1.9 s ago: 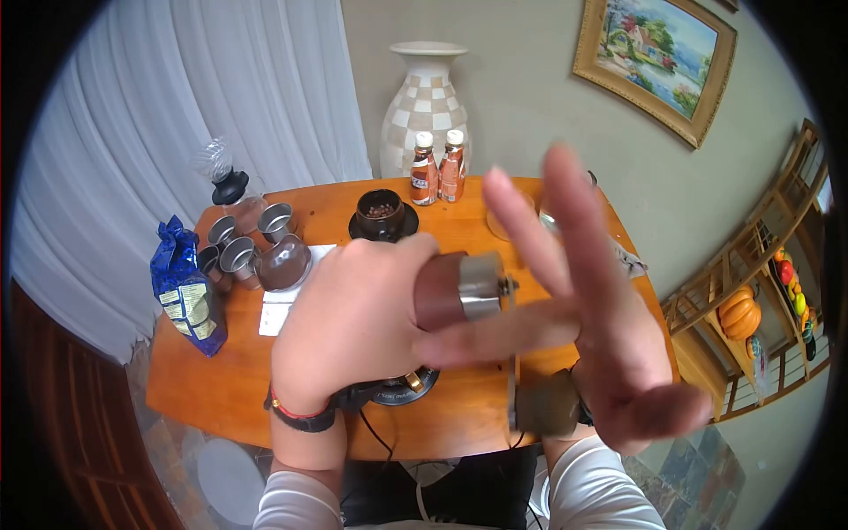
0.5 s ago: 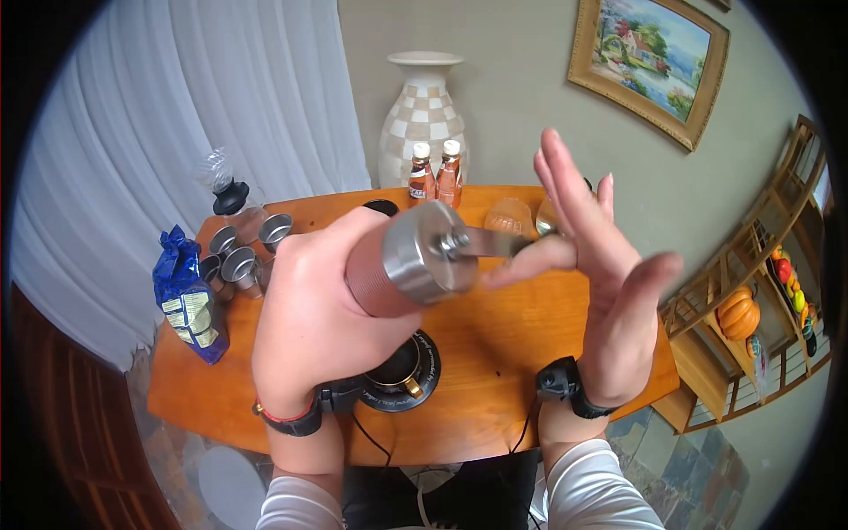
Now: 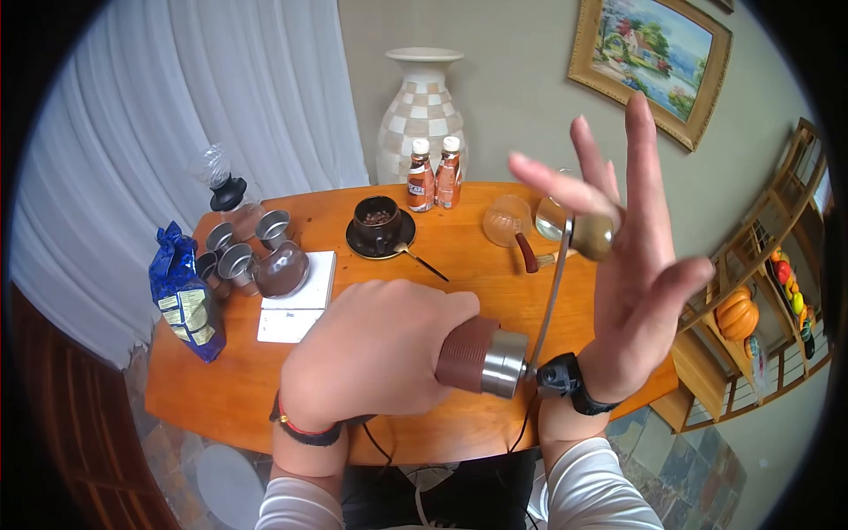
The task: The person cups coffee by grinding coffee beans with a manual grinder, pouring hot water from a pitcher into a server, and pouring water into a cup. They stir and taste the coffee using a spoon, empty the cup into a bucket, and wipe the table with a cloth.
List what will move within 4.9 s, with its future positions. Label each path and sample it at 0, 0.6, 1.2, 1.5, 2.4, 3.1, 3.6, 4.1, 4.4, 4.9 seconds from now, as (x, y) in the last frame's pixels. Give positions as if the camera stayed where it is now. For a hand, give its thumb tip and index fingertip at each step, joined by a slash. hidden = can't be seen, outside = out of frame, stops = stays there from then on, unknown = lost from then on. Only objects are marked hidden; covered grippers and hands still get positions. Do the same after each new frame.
steel coffee grinder body with brown grip: (474, 358) (371, 252) (453, 285) (427, 261) (418, 252) (469, 328) (419, 278) (424, 277) (388, 251) (458, 346)
metal crank handle with brown knob: (556, 281) (506, 233) (517, 374) (533, 260) (529, 308) (544, 347) (535, 219) (488, 360) (510, 298) (531, 262)
left hand: (451, 364)/(449, 334) (411, 267)/(386, 214) (446, 306)/(431, 272) (441, 278)/(425, 231) (431, 274)/(415, 233) (454, 332)/(455, 298) (445, 308)/(437, 249) (416, 309)/(419, 272) (395, 278)/(393, 224) (442, 359)/(450, 323)
right hand: (737, 277)/(612, 104) (715, 286)/(559, 151) (751, 400)/(556, 160) (734, 308)/(568, 166) (739, 373)/(545, 174) (744, 379)/(582, 157) (701, 249)/(589, 133) (705, 401)/(531, 165) (704, 337)/(522, 163) (722, 293)/(591, 116)

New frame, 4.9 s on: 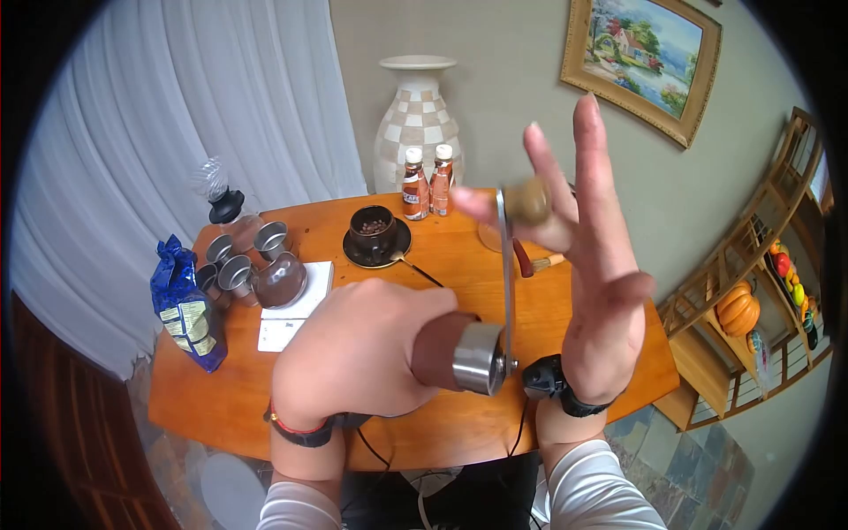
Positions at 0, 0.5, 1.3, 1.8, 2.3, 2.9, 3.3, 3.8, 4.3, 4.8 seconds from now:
steel coffee grinder body with brown grip: (449, 352) (375, 261) (414, 277) (421, 314) (423, 338) (321, 268) (460, 330) (391, 274) (457, 291) (414, 284)
metal crank handle with brown knob: (509, 269) (483, 315) (478, 380) (506, 221) (443, 256) (441, 246) (501, 292) (503, 238) (514, 347) (524, 244)
left hand: (434, 365)/(440, 330) (393, 286)/(382, 239) (406, 303)/(391, 270) (445, 335)/(434, 289) (403, 347)/(425, 298) (367, 283)/(343, 242) (433, 342)/(429, 313) (421, 292)/(405, 245) (442, 330)/(439, 296) (446, 297)/(428, 245)
right hand: (697, 295)/(572, 119) (726, 370)/(505, 193) (722, 434)/(496, 176) (704, 279)/(561, 125) (677, 372)/(534, 146) (671, 301)/(520, 153) (682, 354)/(549, 137) (686, 267)/(543, 142) (688, 369)/(506, 174) (692, 257)/(563, 141)

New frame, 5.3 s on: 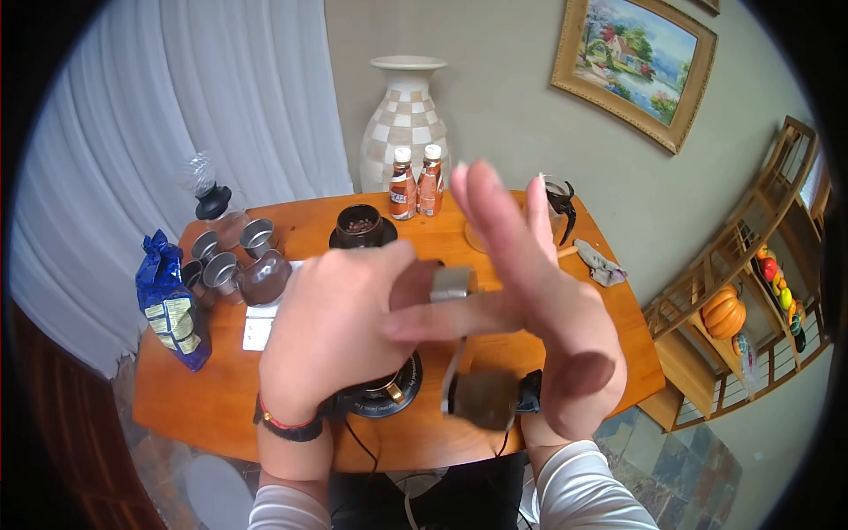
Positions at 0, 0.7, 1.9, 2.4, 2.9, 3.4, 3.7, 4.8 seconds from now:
steel coffee grinder body with brown grip: (425, 284) (424, 318) (434, 318) (382, 248) (420, 331) (384, 268) (369, 251) (343, 230)
metal crank handle with brown knob: (458, 368) (497, 219) (495, 217) (462, 321) (501, 240) (488, 412) (440, 320) (441, 266)
left hand: (414, 323)/(411, 292) (439, 338)/(436, 288) (442, 337)/(442, 289) (407, 275)/(387, 244) (450, 354)/(433, 308) (393, 299)/(385, 262) (376, 273)/(360, 237) (363, 240)/(338, 202)
right hand: (660, 374)/(495, 168) (654, 257)/(540, 130) (645, 271)/(549, 123) (645, 436)/(455, 203) (636, 358)/(542, 141) (501, 503)/(431, 336) outside (443, 339)/(473, 302)

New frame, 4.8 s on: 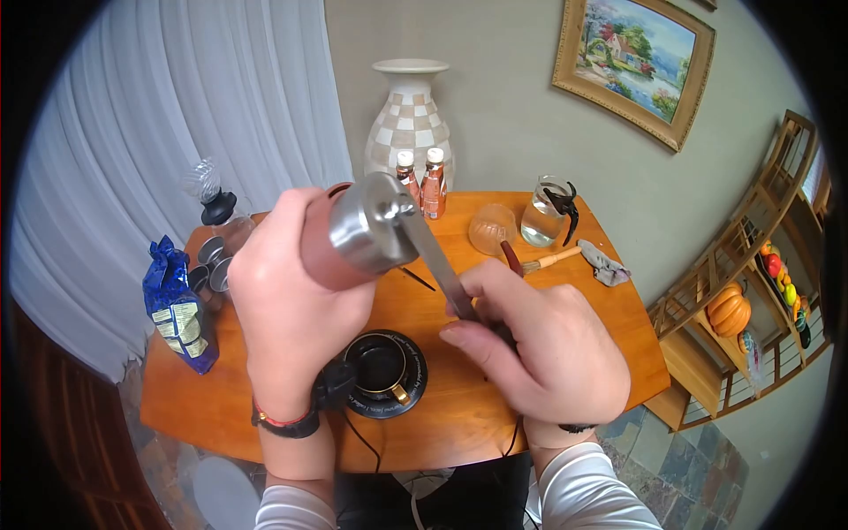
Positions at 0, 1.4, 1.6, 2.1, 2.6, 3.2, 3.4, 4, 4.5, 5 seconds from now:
steel coffee grinder body with brown grip: (346, 235) (403, 314) (438, 341) (355, 241) (317, 299) (304, 309) (194, 267) (128, 277) (137, 262) (309, 206)
metal crank handle with brown knob: (441, 269) (501, 266) (523, 273) (489, 294) (475, 291) (579, 171) (601, 212) (595, 258) (596, 262) (592, 271)
steel grinder catch cup: hidden hidden hidden hidden hidden hidden hidden (202, 310) (220, 303) (363, 285)
left hand: (366, 244)/(340, 208) (420, 329)/(413, 278) (426, 351)/(442, 311) (360, 269)/(351, 225) (348, 314)/(334, 264) (340, 320)/(316, 256) (274, 271)/(231, 201) (151, 262)/(164, 213) (174, 238)/(191, 222) (345, 203)/(356, 179)
right hand: (444, 340)/(473, 303) (534, 179)/(543, 170) (556, 167)/(545, 161) (467, 336)/(472, 291) (450, 295)/(444, 279) (565, 204)/(549, 208) (597, 228)/(592, 238) (599, 270)/(605, 273) (600, 276)/(615, 274) (351, 335)/(346, 243)

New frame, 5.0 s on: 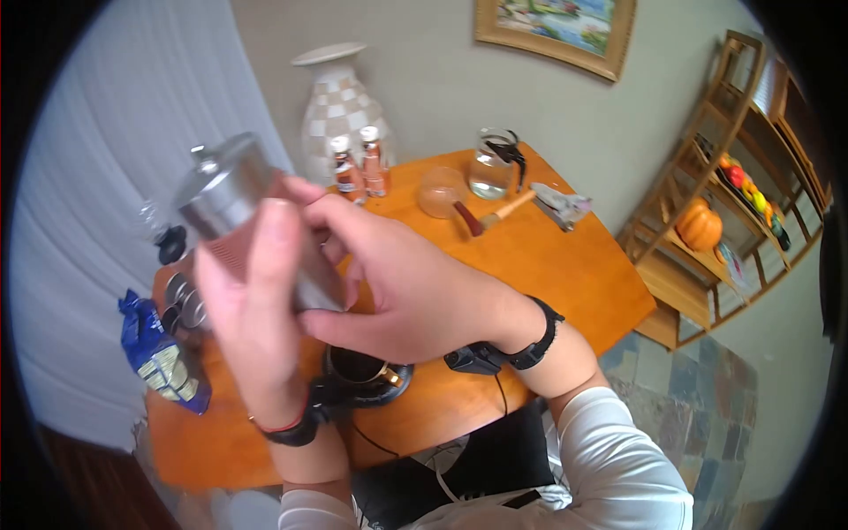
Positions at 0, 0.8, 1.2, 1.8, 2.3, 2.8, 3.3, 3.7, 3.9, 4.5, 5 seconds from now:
steel coffee grinder body with brown grip: (242, 219) (292, 268) (321, 322) (308, 298) (303, 304) (297, 303) (227, 289) (224, 295) (224, 297) (254, 288) (273, 283)
steel grinder catch cup: (315, 282) (353, 282) (385, 330) (349, 303) (355, 304) (345, 297) (335, 254) (388, 174) (431, 153) (451, 169) (450, 166)
left hand: (274, 206)/(283, 179) (300, 224)/(273, 204) (329, 315)/(303, 279) (280, 271)/(253, 244) (313, 267)/(279, 240) (255, 279)/(228, 247) (183, 250)/(171, 241) (170, 262)/(165, 246) (168, 264)/(163, 246) (209, 255)/(199, 230) (232, 245)/(216, 221)
right hand: (320, 335)/(291, 244) (316, 312)/(314, 266) (354, 377)/(331, 335) (329, 326)/(323, 289) (319, 334)/(314, 302) (330, 299)/(328, 267) (332, 257)/(329, 224) (377, 204)/(393, 146) (421, 174)/(444, 132) (445, 181)/(459, 158) (438, 179)/(454, 167)

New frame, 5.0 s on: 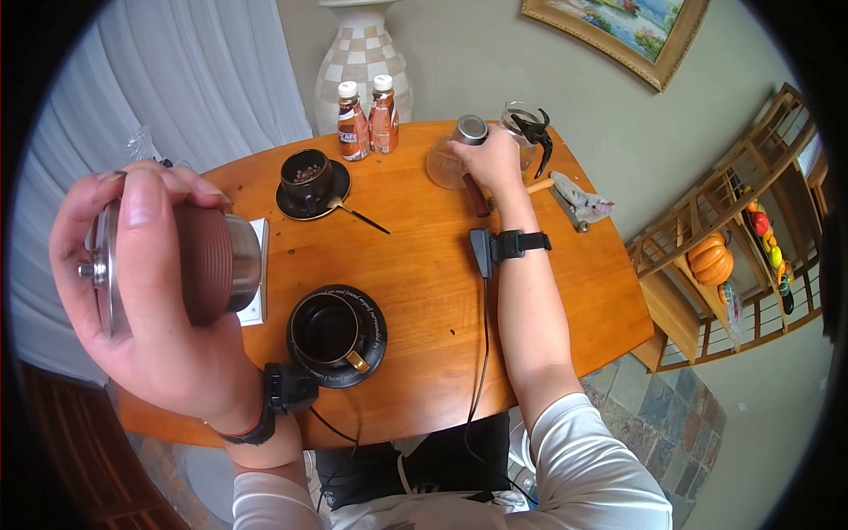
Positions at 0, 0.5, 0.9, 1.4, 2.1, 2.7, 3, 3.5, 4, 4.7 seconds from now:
steel coffee grinder body with brown grip: (192, 265) (201, 261) (192, 256) (160, 309) (211, 380) (279, 472) (242, 239) (234, 329) (262, 212) (234, 324)
steel grinder catch cup: (468, 134) (466, 131) (450, 94) (321, 277) (337, 314) (328, 386) (311, 270) (298, 325) (321, 235) (317, 336)
left hand: (138, 213)/(129, 176) (150, 206)/(137, 173) (156, 193)/(145, 153) (121, 256)/(89, 207) (168, 378)/(95, 283) (222, 518)/(162, 448) (222, 175)/(203, 130) (202, 293)/(150, 216) (291, 165)/(216, 114) (272, 317)/(146, 209)
right hand: (451, 145)/(473, 136) (450, 141)/(470, 137) (440, 107)/(440, 96) (323, 306)/(274, 222) (303, 339)/(290, 266) (305, 434)/(281, 392) (277, 299)/(285, 244) (285, 354)/(281, 304) (316, 244)/(337, 212) (305, 370)/(281, 327)

